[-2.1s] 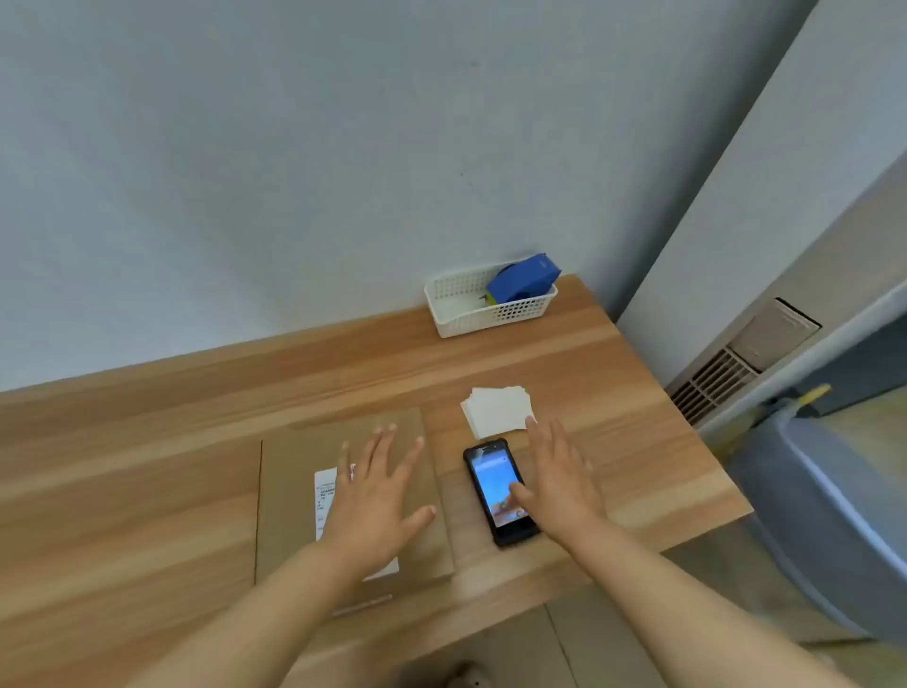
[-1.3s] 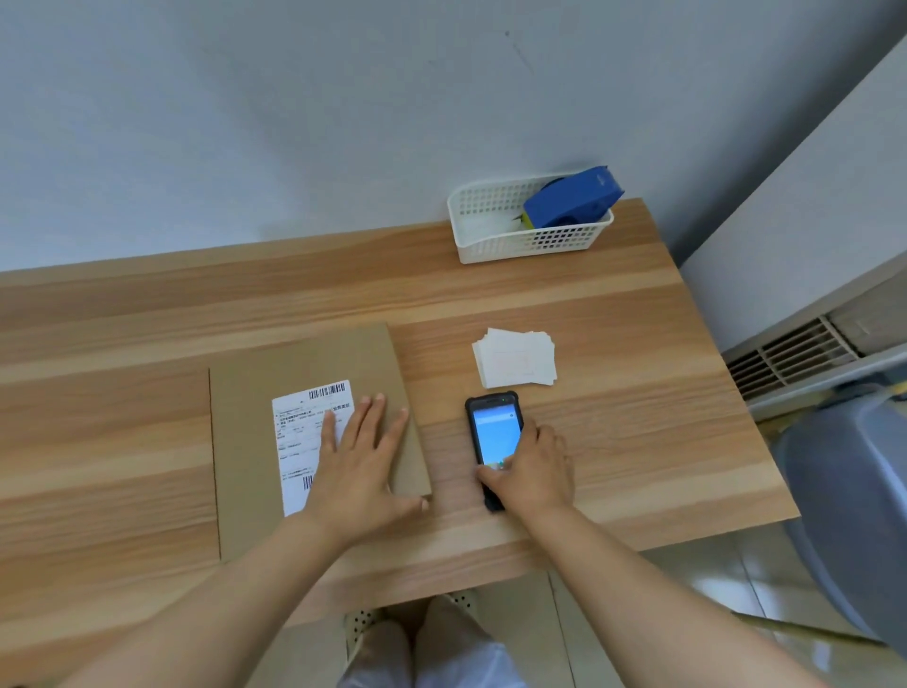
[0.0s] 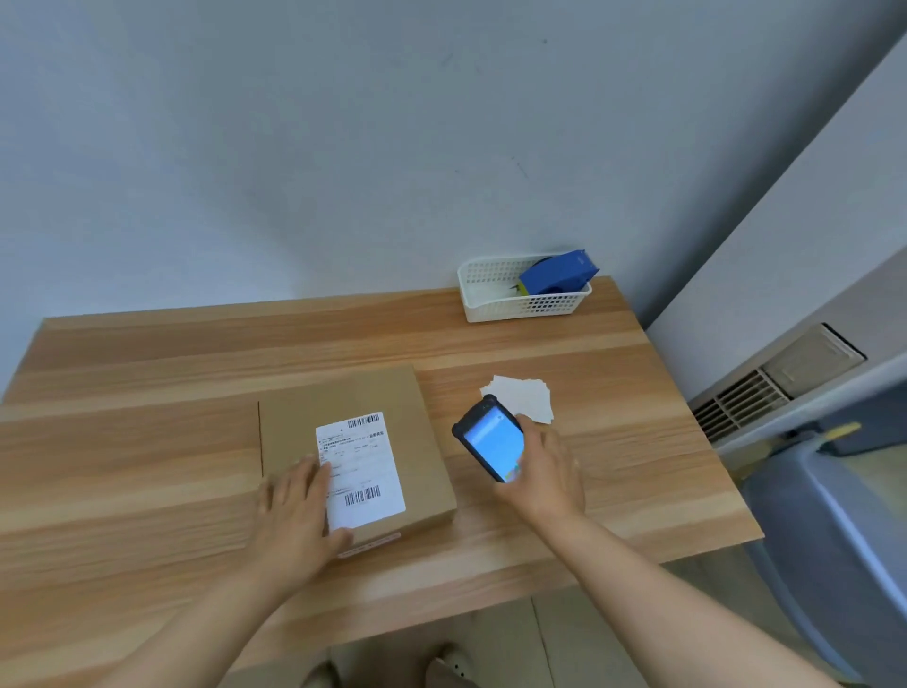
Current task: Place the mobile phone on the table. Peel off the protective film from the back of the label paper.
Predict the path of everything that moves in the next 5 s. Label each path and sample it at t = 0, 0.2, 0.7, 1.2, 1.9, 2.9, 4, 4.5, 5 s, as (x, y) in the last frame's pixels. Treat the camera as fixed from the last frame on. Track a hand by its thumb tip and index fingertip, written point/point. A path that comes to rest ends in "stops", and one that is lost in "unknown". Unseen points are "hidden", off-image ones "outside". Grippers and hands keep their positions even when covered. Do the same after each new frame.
black mobile phone: (496, 444) (475, 429) (455, 438) (474, 495) (492, 523) (500, 455) (559, 466) (562, 475) (562, 475)
left hand: (355, 525)/(328, 459) (322, 539)/(317, 462) (295, 549)/(308, 472) (298, 556)/(301, 475) (297, 558)/(300, 477) (358, 494)/(357, 426) (467, 480)/(473, 423) (478, 448)/(477, 404) (484, 435)/(480, 400)
right hand: (498, 480)/(519, 414) (484, 468)/(500, 392) (476, 477)/(462, 387) (518, 509)/(482, 440) (537, 547)/(499, 465) (482, 500)/(519, 455) (542, 470)/(582, 457) (528, 394)/(512, 367) (524, 400)/(515, 367)

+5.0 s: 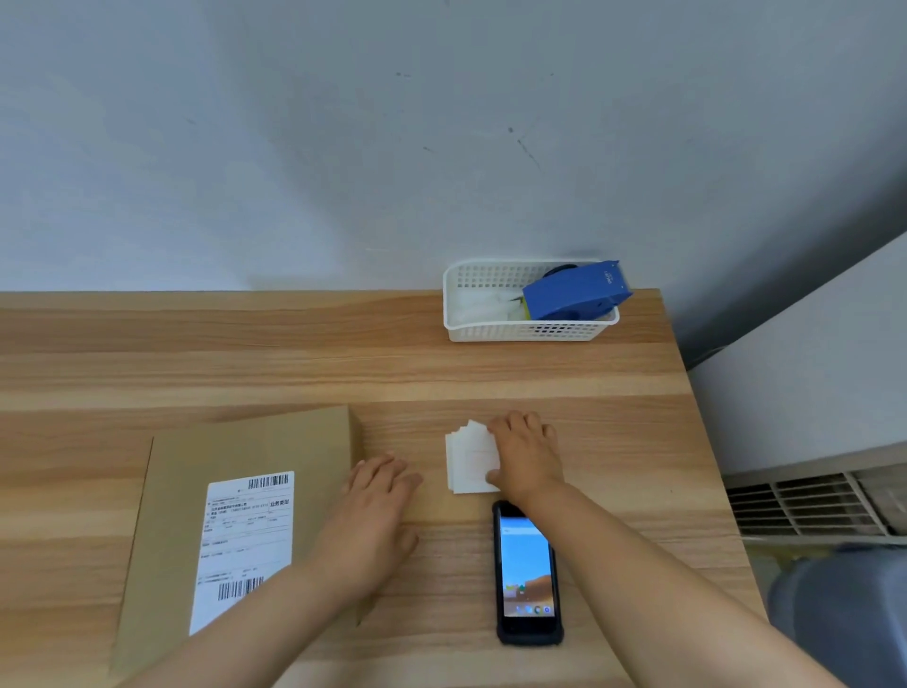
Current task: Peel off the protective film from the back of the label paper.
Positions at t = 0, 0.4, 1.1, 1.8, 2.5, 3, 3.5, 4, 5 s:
white square label paper: hidden (481, 460) (374, 406) (185, 407) (88, 399) (89, 402) outside (72, 448) (531, 358)
left hand: (407, 539)/(417, 482) (400, 554)/(410, 486) (283, 434)/(292, 396) (91, 428)/(75, 460) outside outside outside (38, 460)/(83, 452) (399, 324)/(405, 313)
right hand: (492, 470)/(492, 421) (505, 455)/(499, 440) (390, 397)/(391, 400) (217, 387)/(240, 397) (142, 365)/(126, 395) (141, 375)/(149, 391) (80, 400)/(85, 373) (128, 430)/(111, 438) (579, 381)/(570, 382)

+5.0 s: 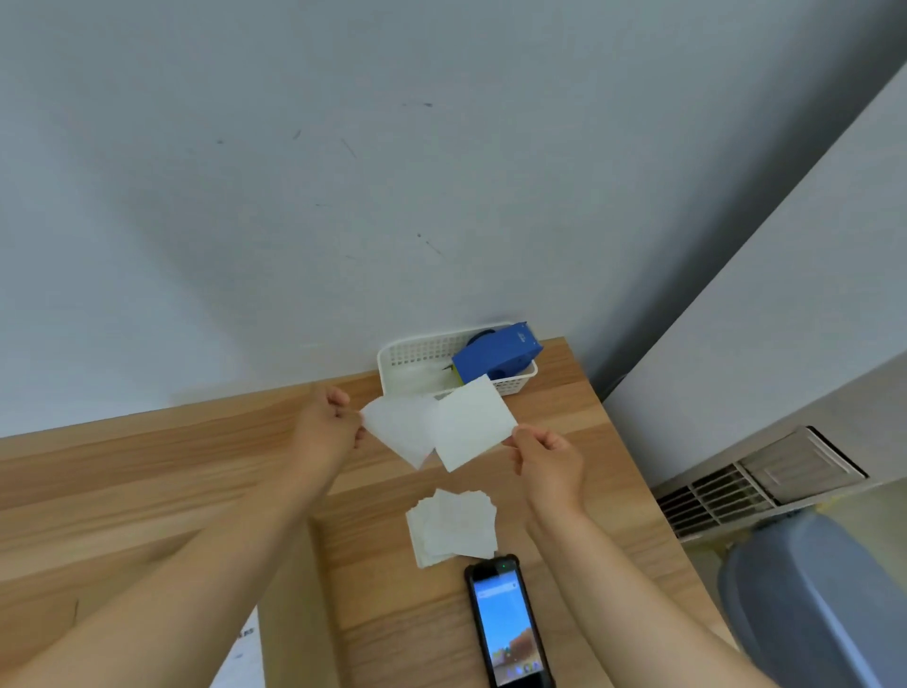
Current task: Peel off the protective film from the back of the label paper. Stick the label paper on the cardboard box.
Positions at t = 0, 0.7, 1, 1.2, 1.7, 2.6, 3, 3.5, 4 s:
white square label paper: (472, 423) (513, 430) (500, 425) (470, 417) (374, 431) (22, 582) (50, 603) (96, 606) (107, 609)
translucent protective backing film: (400, 427) (415, 366) (441, 362) stops
left hand: (348, 415)/(352, 405) (411, 384)/(422, 358) (425, 386)/(426, 372) (466, 407)/(463, 411) (349, 435)/(347, 442) outside (6, 621)/outside (49, 634)/(34, 628) (62, 638)/(36, 616)
right hand: (516, 434)/(509, 437) (534, 438)/(530, 434) (514, 433)/(507, 432) (483, 427)/(473, 427) (347, 468)/(339, 471) (107, 563)/(91, 581) (114, 583)/(106, 599) (157, 581)/(152, 597) (165, 583)/(152, 602)

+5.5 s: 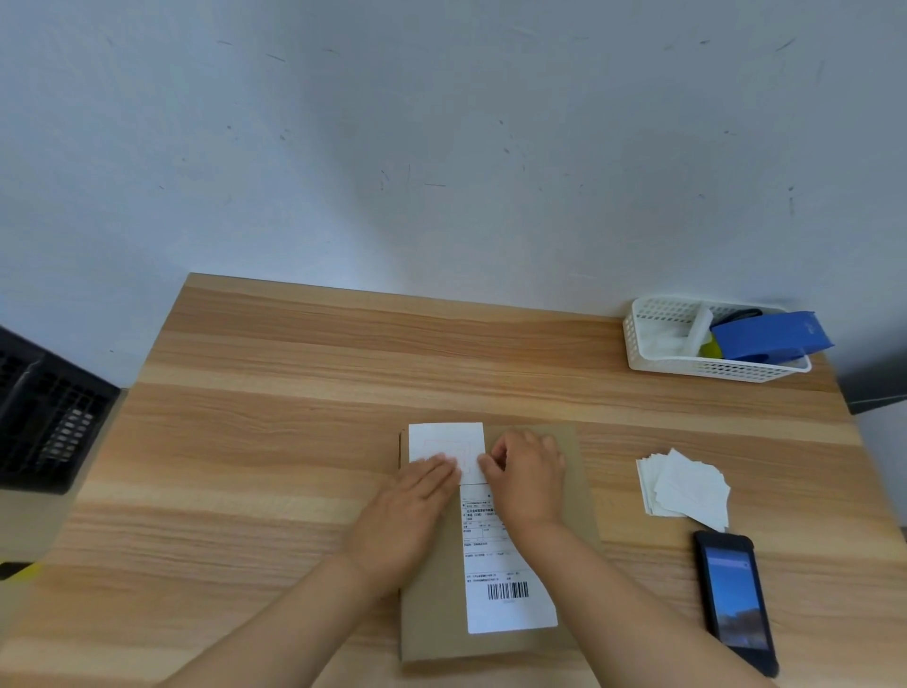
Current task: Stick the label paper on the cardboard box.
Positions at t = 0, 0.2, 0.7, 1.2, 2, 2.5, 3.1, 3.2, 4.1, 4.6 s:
left hand: (442, 509)/(455, 477) (455, 526)/(451, 472) (450, 524)/(446, 469) (453, 513)/(448, 456) (446, 455)/(452, 408) (423, 447)/(422, 414) (423, 451)/(419, 417) (422, 452)/(418, 416) (432, 463)/(415, 409) (429, 472)/(416, 411)
right hand: (485, 450)/(496, 459) (480, 476)/(478, 465) (492, 489)/(493, 481) (459, 499)/(486, 462) (469, 446)/(467, 405) (460, 442)/(491, 403) (442, 471)/(488, 432) (435, 481)/(483, 438) (451, 462)/(513, 431) (485, 463)/(505, 430)

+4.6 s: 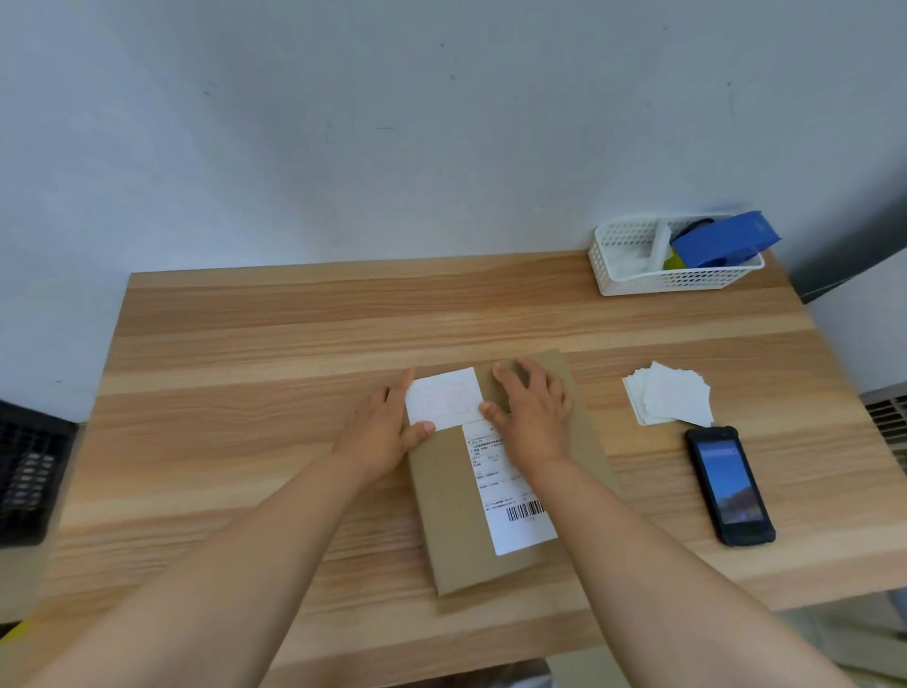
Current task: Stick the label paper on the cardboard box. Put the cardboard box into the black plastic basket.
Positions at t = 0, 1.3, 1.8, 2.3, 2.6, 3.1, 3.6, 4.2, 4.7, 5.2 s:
brown cardboard box: (507, 468) (530, 496) (382, 640) outside hidden hidden hidden hidden hidden hidden
white square label paper: (444, 400) (477, 446) (237, 661) hidden hidden hidden hidden hidden hidden hidden
left hand: (432, 418)/(407, 364) (504, 588)/(466, 564) outside outside unknown
right hand: (484, 400)/(498, 366) (651, 537)/(628, 498) (544, 642)/(514, 606) outside outside unknown

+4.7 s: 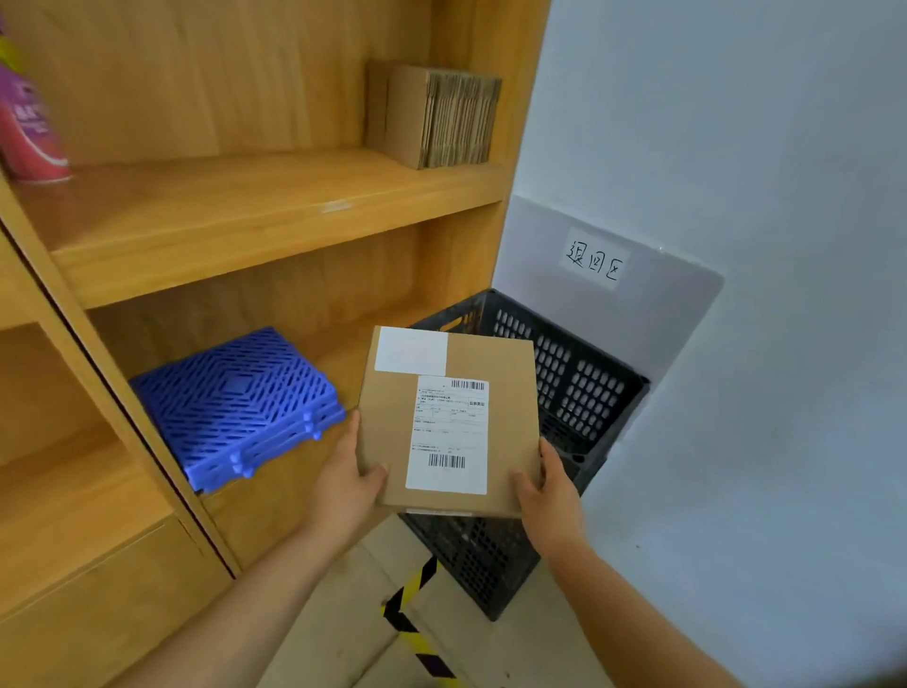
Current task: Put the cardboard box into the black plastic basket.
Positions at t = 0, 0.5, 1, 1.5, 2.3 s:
brown cardboard box: (449, 420) (481, 313) (506, 298) (506, 331) (491, 372)
white square label paper: (411, 352) (459, 258) (497, 253) (507, 296) (495, 343)
left hand: (384, 459)/(354, 403) (429, 331)/(413, 288) (462, 304)/(453, 274) (468, 330)/(473, 310) (457, 361)/(473, 352)
right hand: (516, 466)/(543, 431) (525, 353)/(551, 337) (537, 333)/(562, 326) (523, 362)/(556, 353) (501, 407)/(502, 401)

